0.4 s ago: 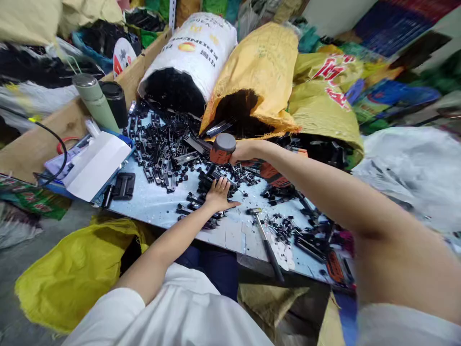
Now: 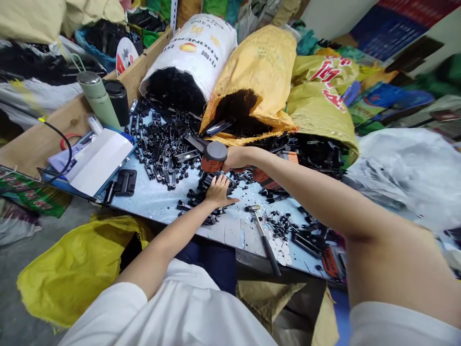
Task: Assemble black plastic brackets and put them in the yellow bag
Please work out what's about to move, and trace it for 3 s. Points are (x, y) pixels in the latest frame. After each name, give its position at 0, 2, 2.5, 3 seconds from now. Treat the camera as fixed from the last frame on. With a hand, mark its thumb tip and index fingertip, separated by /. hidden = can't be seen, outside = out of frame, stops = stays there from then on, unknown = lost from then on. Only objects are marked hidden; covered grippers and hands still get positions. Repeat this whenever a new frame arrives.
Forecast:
orange and gray cordless drill: (222, 160) (264, 170) (260, 177) (254, 192)
left hand: (241, 200)/(229, 179) (224, 184)/(225, 175) (223, 184)/(225, 174) (218, 230)/(218, 203)
right hand: (224, 173)/(223, 169) (257, 183)/(262, 184) (257, 192)/(258, 190) (254, 206)/(253, 202)

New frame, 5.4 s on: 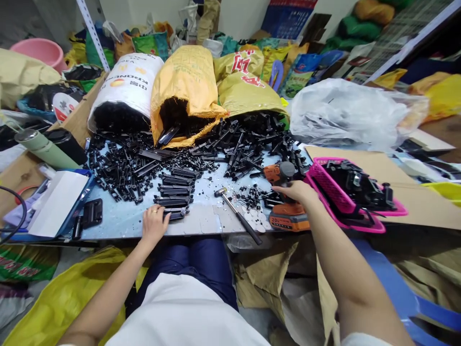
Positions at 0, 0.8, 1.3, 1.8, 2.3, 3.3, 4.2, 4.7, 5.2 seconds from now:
bunch of assembled black brackets: (176, 191) (176, 191) (160, 217) (85, 312) (106, 307) hidden hidden hidden hidden
bright yellow woven bag: (79, 293) (79, 293) (79, 293) (79, 293) (79, 293) (63, 325) (68, 316) (114, 318) (89, 326)
left hand: (170, 214)/(167, 210) (164, 221)/(169, 227) (164, 220)/(164, 218) (95, 307)/(104, 303) (110, 286)/(106, 293) (117, 264)/(111, 259) (94, 334)/(103, 313) unknown
right hand: (276, 185)/(283, 184) (176, 186)/(174, 173) (171, 210)/(167, 195) (97, 305)/(91, 282) (117, 227)/(110, 225) (180, 200)/(182, 191) (123, 282)/(123, 274) (143, 294)/(155, 279) (137, 277)/(136, 272)

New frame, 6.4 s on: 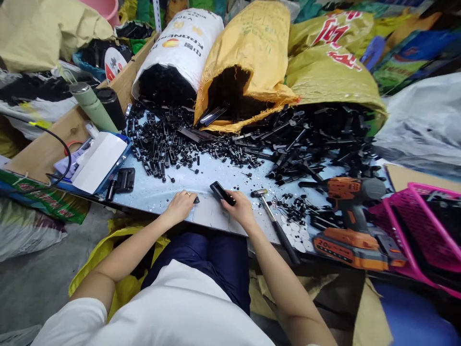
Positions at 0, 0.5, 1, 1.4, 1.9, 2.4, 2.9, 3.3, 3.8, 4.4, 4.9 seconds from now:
black bracket channel: (223, 194) (222, 209) (220, 210) (224, 206) (216, 211) (214, 207) (211, 205) (209, 206) (222, 204) stops
short black bracket arm: (195, 200) (194, 202) (207, 204) (217, 201) hidden hidden hidden hidden hidden (209, 212) (209, 214)
flat black bracket bar: hidden hidden hidden hidden hidden hidden (245, 224) (246, 221) (252, 216) (250, 219) (250, 219)
left hand: (192, 204)/(195, 201) (195, 205)/(196, 196) (212, 206)/(214, 196) (215, 202)/(220, 191) (215, 209)/(226, 203) (216, 208)/(222, 203) (232, 225)/(230, 208) (227, 225)/(227, 208) (237, 204)/(236, 193) (210, 186)/(209, 185) (212, 201)/(208, 199)
right hand: (224, 201)/(224, 193) (212, 216)/(211, 201) (221, 207)/(219, 192) (223, 212)/(225, 192) (268, 170)/(268, 165) unknown

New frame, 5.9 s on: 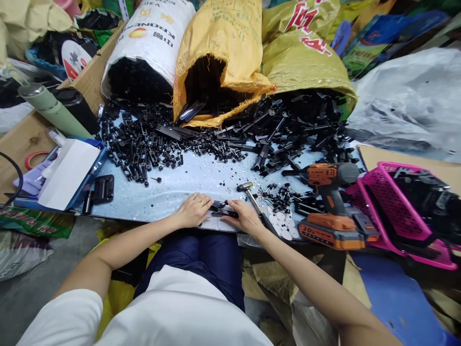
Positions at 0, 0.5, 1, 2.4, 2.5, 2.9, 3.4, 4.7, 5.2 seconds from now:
black bracket channel: (214, 205) (210, 204) (206, 222) (197, 165) stops
flat black bracket bar: (227, 213) (228, 211) (227, 228) hidden hidden hidden hidden hidden hidden
black bracket channel: hidden hidden hidden (184, 133) (190, 147) (219, 201) (216, 207) (202, 206) (200, 207)
short black bracket arm: hidden hidden hidden (143, 175) (144, 176) (163, 184) (199, 200) hidden hidden
left hand: (212, 217)/(214, 202) (220, 218)/(217, 204) (209, 222)/(200, 222) (139, 156)/(134, 154) (139, 159)/(134, 156) (165, 189)/(174, 189) (203, 200)/(206, 188) (204, 206)/(210, 200) (204, 209)/(210, 203)
right hand: (225, 216)/(225, 202) (227, 217)/(226, 206) (228, 239)/(242, 226) (182, 130)/(182, 122) (190, 147)/(188, 138) (220, 196)/(218, 187) (215, 197)/(210, 185) (240, 145)/(249, 145) (247, 146)/(252, 145)

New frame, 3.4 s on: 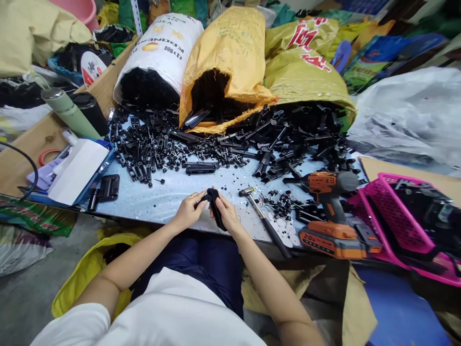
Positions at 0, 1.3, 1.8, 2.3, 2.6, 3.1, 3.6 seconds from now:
black bracket channel: (218, 210) (204, 208) (201, 209) stops
short black bracket arm: (201, 201) hidden hidden hidden hidden hidden (190, 222)
flat black bracket bar: hidden hidden (252, 156) (220, 221) (221, 224) (218, 219) (224, 218)
left hand: (205, 201)/(208, 190) (205, 208)/(212, 202) (205, 211)/(211, 206) (207, 211)/(211, 207) (219, 230)/(214, 210) (218, 229)/(213, 212) (174, 184)/(174, 184)
right hand: (217, 199)/(213, 187) (243, 151)/(251, 151) (249, 152)/(254, 152) (228, 223)/(225, 217) (225, 228)/(230, 224) (227, 224)/(232, 220) (221, 173)/(219, 170)

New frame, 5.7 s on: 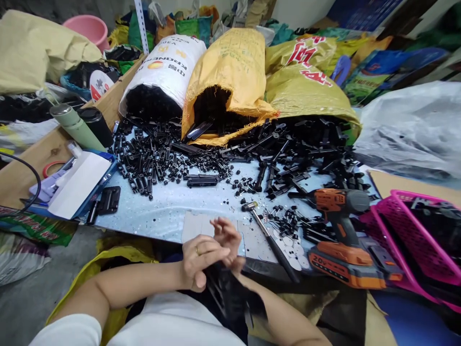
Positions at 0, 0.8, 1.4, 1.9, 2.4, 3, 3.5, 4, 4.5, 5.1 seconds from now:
black bracket channel: (222, 284) (200, 191) stops
black bracket channel: hidden (184, 146) (204, 183) (220, 230) (221, 218) (221, 227) (220, 221) (210, 226) (215, 224) (207, 225)
short black bracket arm: hidden hidden hidden hidden (205, 204) (205, 215) (210, 214) hidden hidden hidden
left hand: (203, 284)/(227, 256) (173, 159)/(168, 156) (167, 157)/(164, 155) (170, 158)/(165, 155) (204, 205)/(205, 199) (208, 216)/(213, 204) (209, 218)/(214, 203) (201, 223)/(206, 209) (203, 224)/(212, 223) (216, 231)/(220, 223)

